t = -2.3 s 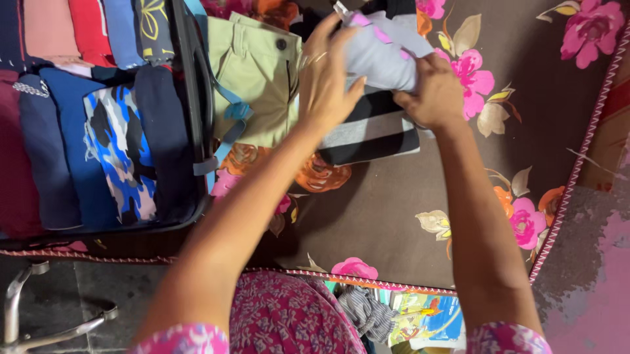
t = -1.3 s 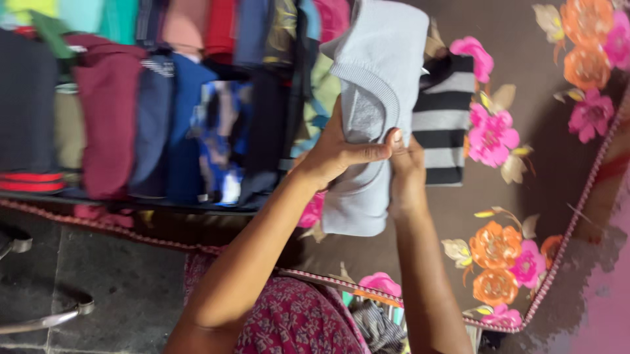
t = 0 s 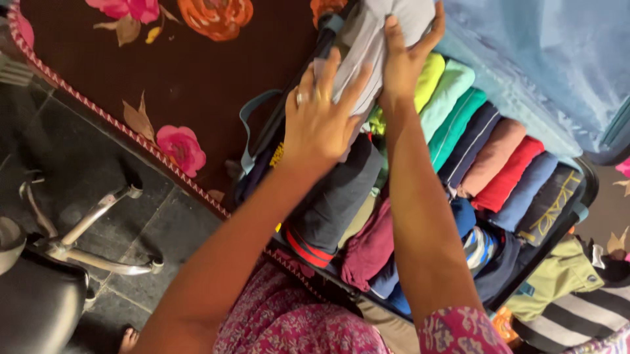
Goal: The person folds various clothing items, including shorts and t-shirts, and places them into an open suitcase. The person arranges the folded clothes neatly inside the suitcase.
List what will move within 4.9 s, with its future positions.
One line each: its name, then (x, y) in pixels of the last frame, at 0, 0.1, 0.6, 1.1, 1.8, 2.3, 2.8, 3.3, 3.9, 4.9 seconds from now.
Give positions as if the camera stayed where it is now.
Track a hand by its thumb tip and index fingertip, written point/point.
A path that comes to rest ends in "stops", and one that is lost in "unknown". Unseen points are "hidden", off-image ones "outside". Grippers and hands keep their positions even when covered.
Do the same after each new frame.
light grey top: (372, 49) (364, 49) (356, 40) (354, 47) (377, 42) (356, 48) (347, 52) (369, 43) stops
left hand: (353, 119)/(362, 67) (346, 120)/(363, 84) (341, 127)/(358, 82) (343, 131)/(358, 83) (355, 113)/(343, 58) (347, 119)/(343, 68) (341, 119)/(336, 66) (372, 102)/(377, 40) (406, 90)/(431, 36) (475, 281)/(501, 243)
right hand: (393, 18)/(440, 2) (386, 13)/outside (386, 7)/outside (377, 3)/outside outside (367, 12)/outside (356, 10)/outside (428, 117)/(453, 97) (412, 158)/(436, 140) (559, 320)/(577, 316)

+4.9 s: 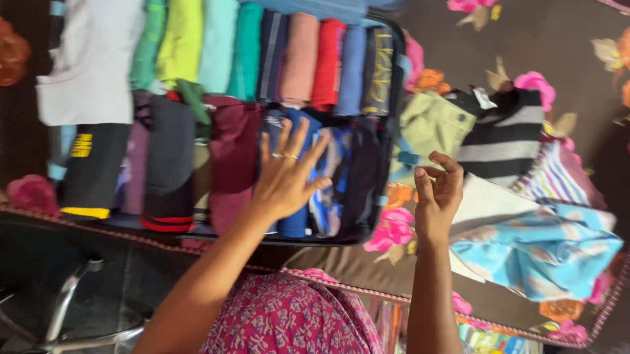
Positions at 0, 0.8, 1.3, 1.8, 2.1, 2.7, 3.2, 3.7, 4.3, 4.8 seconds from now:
black and grey striped sweater: (500, 140) (500, 140) (500, 140) (500, 140) (501, 160) (568, 135) (574, 163) (537, 175) (539, 185) (548, 183)
white folded cloth: (484, 205) (499, 217) (509, 235) (499, 262) (503, 254) (509, 234) stops
blue cloud-print cloth: (541, 251) (541, 251) (567, 260) (564, 255) stops
multicolour striped towel: (556, 179) (556, 179) (556, 179) (575, 202) (593, 205) outside stops
left hand: (329, 182)/(325, 136) (465, 227)/(451, 196) (492, 254)/(499, 235) (456, 224)/(450, 204) (440, 219)/(435, 205) (456, 212)/(451, 201) (472, 209)/(467, 200) (482, 216)/(475, 199) (484, 239)/(490, 204) (494, 218)/(501, 213)
right hand: (419, 171)/(433, 157) (583, 250)/(625, 242) (516, 211)/(545, 191) (499, 201)/(534, 182) (501, 204)/(525, 187) (565, 160)/(584, 152) (526, 212)/(548, 183) (530, 219)/(557, 200) (571, 194)/(599, 190) (531, 238)/(544, 215)

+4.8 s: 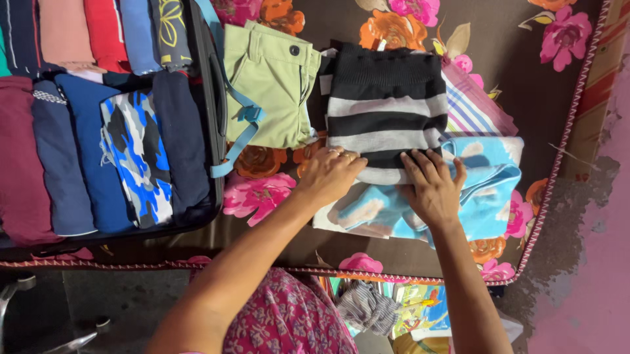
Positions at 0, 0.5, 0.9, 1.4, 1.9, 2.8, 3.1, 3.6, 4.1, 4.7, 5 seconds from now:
black and grey striped sweater: (386, 116) (377, 116) (375, 114) (381, 110) (377, 120) (355, 113) (344, 117) (98, 83) outside outside outside
left hand: (353, 171)/(362, 163) (339, 186)/(348, 163) (357, 142)/(354, 136) (359, 154)/(359, 125) (343, 159)/(346, 130) (365, 135)/(342, 119) (362, 157)/(338, 106) (193, 139)/(158, 65) outside outside outside
right hand: (398, 185)/(402, 156) (399, 177)/(399, 166) (389, 159)/(386, 145) (374, 161)/(373, 132) (364, 166)/(366, 135) (364, 143)/(390, 116) (379, 144)/(372, 130) (246, 109)/(234, 100) outside outside outside

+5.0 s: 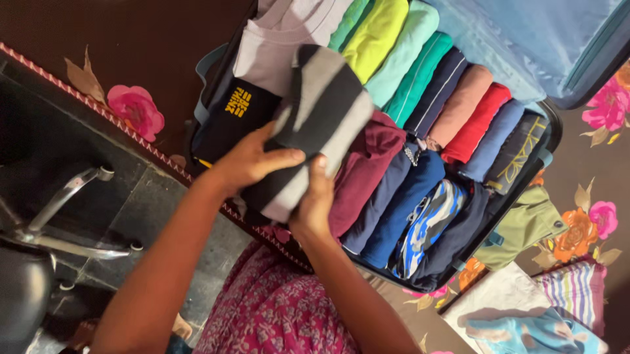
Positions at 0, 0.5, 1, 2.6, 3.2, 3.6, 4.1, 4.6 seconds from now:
black and grey striped sweater: (310, 128) (379, 44) (382, 35) hidden (358, 51) (344, 62) stops
left hand: (304, 155)/(307, 125) (373, 23)/(368, 16) (369, 110)/(371, 52) (343, 79)/(301, 8) (336, 81)/(304, 12) (347, 96)/(322, 23) (397, 218)/(422, 180) (403, 218)/(427, 182)
right hand: (326, 156)/(315, 140) (401, 38)/(384, 37) (389, 42)/(434, 29) unknown

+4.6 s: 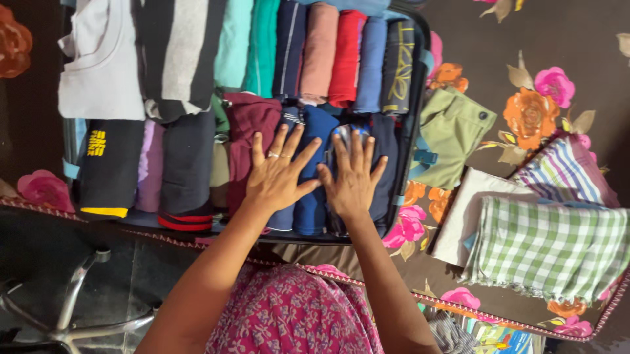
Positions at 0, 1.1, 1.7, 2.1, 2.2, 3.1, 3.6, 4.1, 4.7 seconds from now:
light green shorts: (453, 136) (461, 133) (483, 150) (478, 192) (479, 205) (475, 158) stops
left hand: (318, 182)/(318, 138) (458, 212)/(470, 186) (453, 205)/(439, 194) (438, 186)/(458, 190) (445, 187)/(452, 189) (451, 180)/(480, 151) (472, 230)/(483, 182) (455, 180)/(445, 164) (463, 204)/(465, 182)
right hand: (318, 166)/(338, 136) (465, 158)/(479, 144) (508, 163)/(502, 148) (512, 239)/(500, 218) (519, 251)/(505, 236) (478, 216)/(477, 200) (482, 195)/(481, 184) (464, 210)/(473, 192) (472, 198)/(471, 177)

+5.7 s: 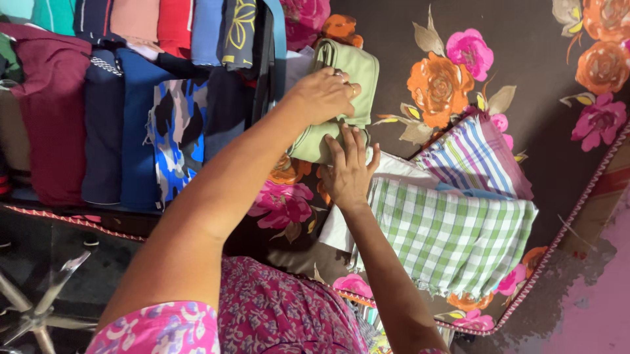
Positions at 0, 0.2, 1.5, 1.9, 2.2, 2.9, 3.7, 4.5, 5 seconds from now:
light green shorts: (340, 106) (338, 113) (344, 89) (338, 85) (354, 129) (156, 53) outside outside outside
left hand: (339, 113)/(345, 114) (328, 118)/(339, 115) (324, 112)/(326, 78) (327, 128)/(326, 118) (355, 134)/(349, 107) (151, 81)/(136, 23) outside outside outside
right hand: (325, 167)/(330, 138) (326, 166)/(328, 140) (331, 128)/(337, 93) (342, 117)/(356, 83) (352, 137)/(358, 119) (147, 64)/(162, 35) outside outside outside

